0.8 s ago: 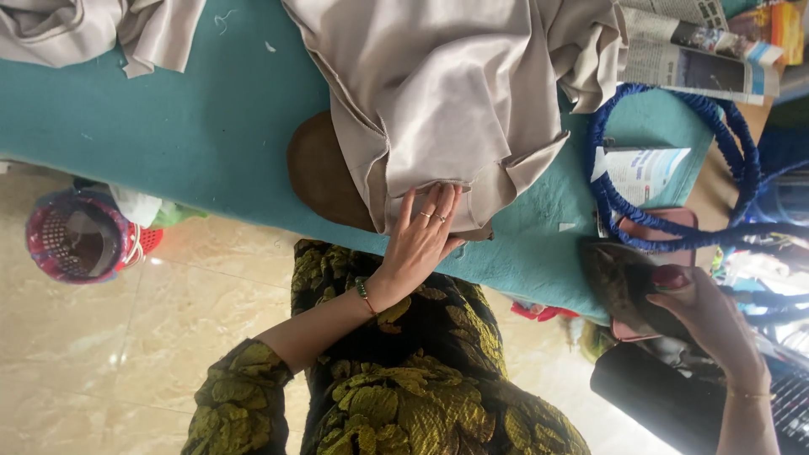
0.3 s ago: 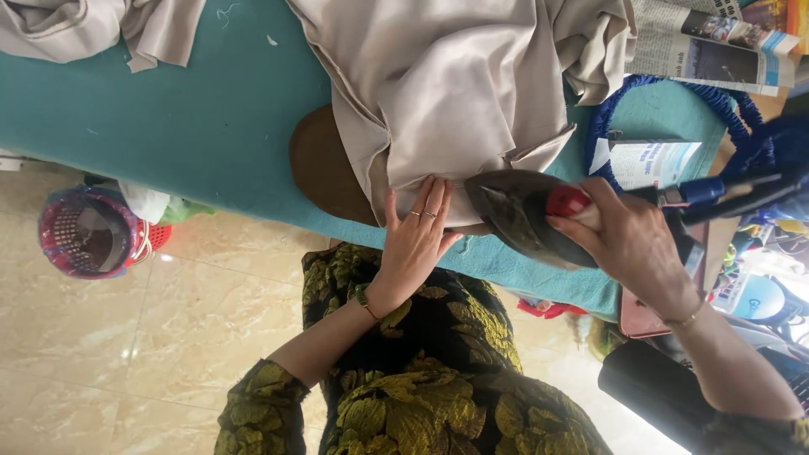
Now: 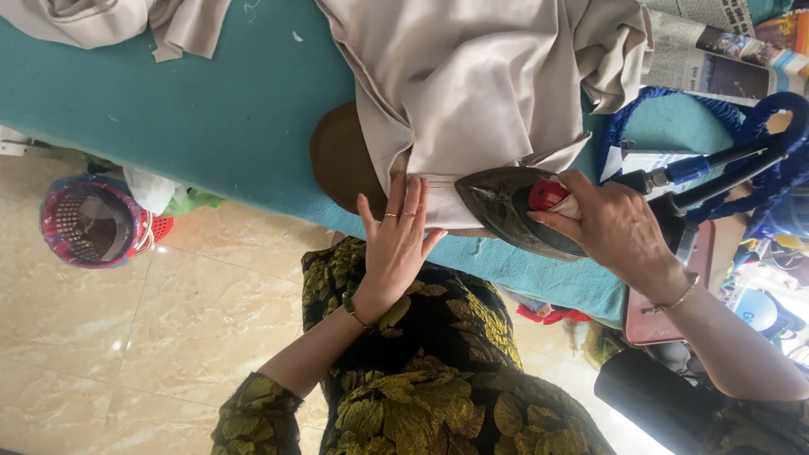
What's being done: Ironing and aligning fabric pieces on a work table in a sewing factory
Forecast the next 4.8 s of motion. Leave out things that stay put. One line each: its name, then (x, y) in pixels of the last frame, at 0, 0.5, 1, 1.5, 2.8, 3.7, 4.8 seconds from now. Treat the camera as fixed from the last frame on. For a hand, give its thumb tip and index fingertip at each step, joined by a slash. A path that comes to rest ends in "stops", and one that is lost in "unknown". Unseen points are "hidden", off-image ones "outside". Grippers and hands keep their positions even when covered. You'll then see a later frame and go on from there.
steam iron with red button and blue hose: (544, 212) (478, 195) (489, 200) (483, 198) (509, 207) (660, 313) (659, 316)
beige satin garment: (461, 101) (456, 84) (448, 80) (448, 81) (447, 85) (460, 83) (419, 93)
left hand: (449, 230)/(425, 179) (419, 222)/(400, 203) (395, 218)/(382, 219) (396, 218)/(385, 219) (427, 235)/(404, 196) (459, 204)/(455, 169) (260, 133)/(262, 133)
right hand: (539, 221)/(565, 186) (461, 213)/(490, 179) (473, 214)/(505, 184) (462, 210)/(494, 182) (488, 219)/(517, 188) (672, 311)/(679, 314) (511, 135)/(513, 121)

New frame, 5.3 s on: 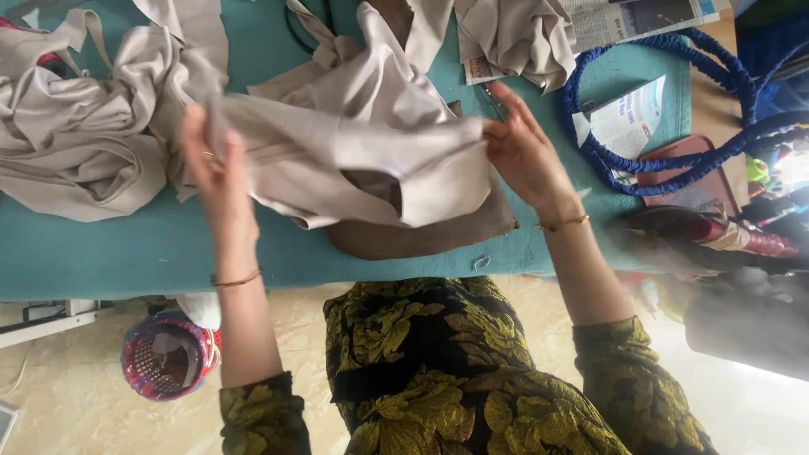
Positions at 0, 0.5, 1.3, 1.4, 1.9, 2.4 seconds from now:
beige satin garment: (360, 145) (366, 144) (319, 48) (310, 41) (372, 149) (371, 152)
left hand: (233, 141)/(202, 119) (363, 226)/(353, 213) (275, 67)/(259, 40) (287, 93)/(280, 76) (362, 268)/(365, 264) (459, 225)/(445, 180)
right hand: (510, 126)/(492, 96) (460, 187)/(458, 174) (491, 4)/(500, 13) (508, 20)/(519, 27) (506, 220)/(502, 203) (475, 147)/(467, 132)

